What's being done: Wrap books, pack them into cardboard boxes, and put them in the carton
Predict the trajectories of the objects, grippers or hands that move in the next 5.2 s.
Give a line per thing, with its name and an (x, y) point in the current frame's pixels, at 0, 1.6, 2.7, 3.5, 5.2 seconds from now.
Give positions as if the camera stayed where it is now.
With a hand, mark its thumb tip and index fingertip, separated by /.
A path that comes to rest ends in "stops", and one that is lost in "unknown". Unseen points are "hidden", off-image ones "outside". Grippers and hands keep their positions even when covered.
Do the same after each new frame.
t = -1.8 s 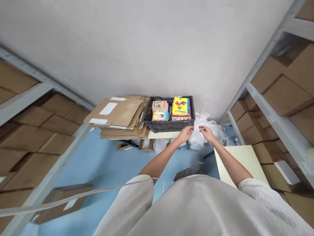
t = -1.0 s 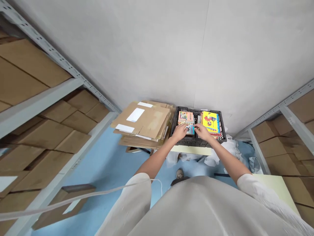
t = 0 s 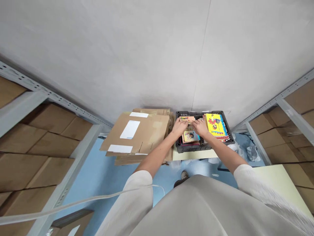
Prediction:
small pink picture book: (187, 120) (280, 187) (271, 185) (275, 185) (270, 179)
left hand: (185, 125)/(189, 126) (275, 189)/(276, 191) (264, 180)/(269, 185) (277, 180)/(275, 181) unknown
right hand: (193, 125)/(190, 124) (284, 199)/(280, 190) (273, 189)/(273, 188) (282, 192)/(278, 189) (273, 190)/(271, 186)

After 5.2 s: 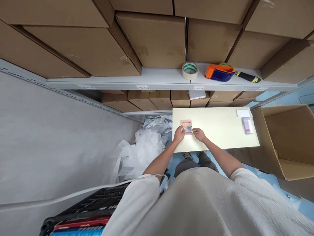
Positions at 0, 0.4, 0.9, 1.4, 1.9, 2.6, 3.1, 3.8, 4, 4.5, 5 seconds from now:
small pink picture book: (186, 127) (185, 124) (180, 117) stops
black and yellow utility knife: (248, 77) (248, 77) (248, 77) (248, 77) (248, 77) (245, 77) (245, 117) (240, 128) (241, 131) stops
orange and blue tape dispenser: (220, 73) (220, 73) (220, 73) (220, 73) (220, 73) (220, 73) (220, 73) (220, 73) (220, 73) (218, 72) (230, 85)
right hand: (194, 132)/(191, 130) (192, 137)/(188, 132) (186, 132)/(182, 124) (186, 129)/(182, 122) (221, 111)/(217, 108) (247, 81)/(246, 79) (244, 120)/(245, 119) (239, 129)/(238, 128) (241, 110)/(237, 109) (226, 76)/(223, 70) (233, 97)/(231, 93)

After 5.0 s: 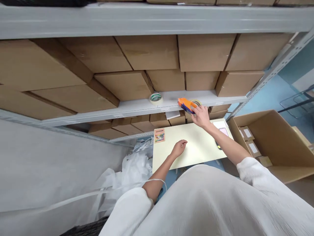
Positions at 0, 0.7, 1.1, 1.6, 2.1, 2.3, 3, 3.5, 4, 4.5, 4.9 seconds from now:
orange and blue tape dispenser: (188, 106) (207, 139) (209, 138) stops
white foam wrapping sheet: hidden hidden hidden hidden hidden hidden hidden hidden (134, 174) (131, 175) (110, 179)
left hand: (185, 144)/(188, 143) (190, 148)/(193, 149) (191, 148)/(194, 148) (178, 156)/(181, 153) (154, 205)/(156, 198) (149, 218)/(150, 210) (133, 192)/(131, 188) (131, 185)/(125, 188) (136, 186)/(133, 185) (131, 187)/(126, 187) (116, 182)/(101, 183)
right hand: (192, 114)/(192, 111) (208, 145)/(206, 142) (208, 144)/(208, 142) (189, 142)/(189, 141) (161, 178)/(161, 177) (155, 191)/(154, 189) (133, 177)/(132, 179) (126, 183)/(124, 186) (133, 171)/(132, 171) (129, 172)/(129, 173) (106, 177)/(113, 180)

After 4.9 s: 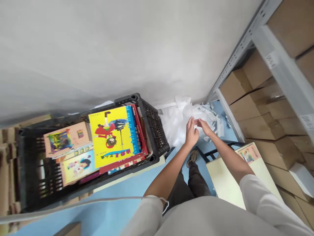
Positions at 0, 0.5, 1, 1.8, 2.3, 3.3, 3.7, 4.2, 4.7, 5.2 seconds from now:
white foam wrapping sheet: (196, 122) (207, 131) (234, 147) (238, 183) (228, 176) (228, 173) (228, 175) (229, 177) (230, 185) (233, 181)
left hand: (195, 129)/(194, 117) (198, 143)/(202, 132) (218, 149)/(221, 147) (234, 190)/(233, 189) (224, 175)/(224, 174) (212, 171)/(232, 162) (211, 174)/(231, 170) (217, 175)/(232, 169) (215, 178)/(234, 169) (218, 178)/(233, 166)
right hand: (199, 117)/(193, 121) (210, 125)/(210, 124) (255, 161)/(254, 159) (248, 195)/(240, 189) (235, 187)/(234, 179) (228, 187)/(232, 173) (229, 187)/(238, 181) (238, 194)/(235, 187) (241, 208)/(242, 199) (239, 195)/(242, 189)

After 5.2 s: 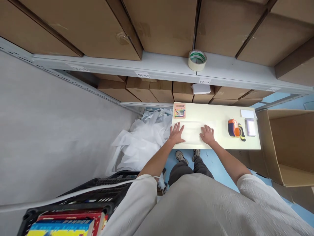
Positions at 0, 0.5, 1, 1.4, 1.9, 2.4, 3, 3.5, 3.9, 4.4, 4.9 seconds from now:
small pink picture book: (180, 111) (179, 110) (179, 110) (183, 109) (200, 132) (201, 132) (201, 131) (201, 131) (202, 132) (201, 128) (196, 130)
white foam wrapping sheet: (192, 132) (190, 133) (190, 133) (192, 131) (190, 132) (188, 131) (187, 131) (188, 131) (188, 132) (188, 132) (184, 131)
left hand: (185, 142)/(184, 125) (185, 143)/(184, 125) (186, 144)/(185, 125) (184, 143)/(184, 124) (184, 141)/(184, 125) (199, 139)/(198, 130) (198, 139)/(198, 130) (197, 140)/(202, 133) (201, 136)/(203, 131) (202, 131)/(201, 130) (192, 133)/(190, 129)
right hand: (201, 133)/(201, 128) (183, 115)/(187, 115) (182, 116)/(186, 113) (187, 112)/(188, 114) (204, 137)/(206, 137) (213, 134)/(215, 132) (205, 135)/(204, 132) (207, 134)/(205, 132) (206, 134)/(207, 133) (205, 132)/(203, 133) (199, 137)/(199, 132)

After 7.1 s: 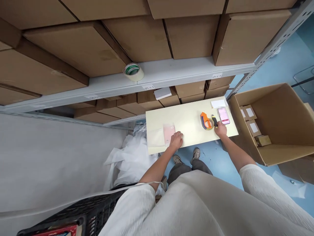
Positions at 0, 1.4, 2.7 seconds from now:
black and yellow utility knife: (215, 122) (155, 137) (151, 144)
left hand: (181, 139)/(183, 135) (154, 143)/(156, 133) (155, 143)/(156, 132)
right hand: (216, 127)/(217, 125) (159, 140)/(161, 140) (153, 147)/(157, 144)

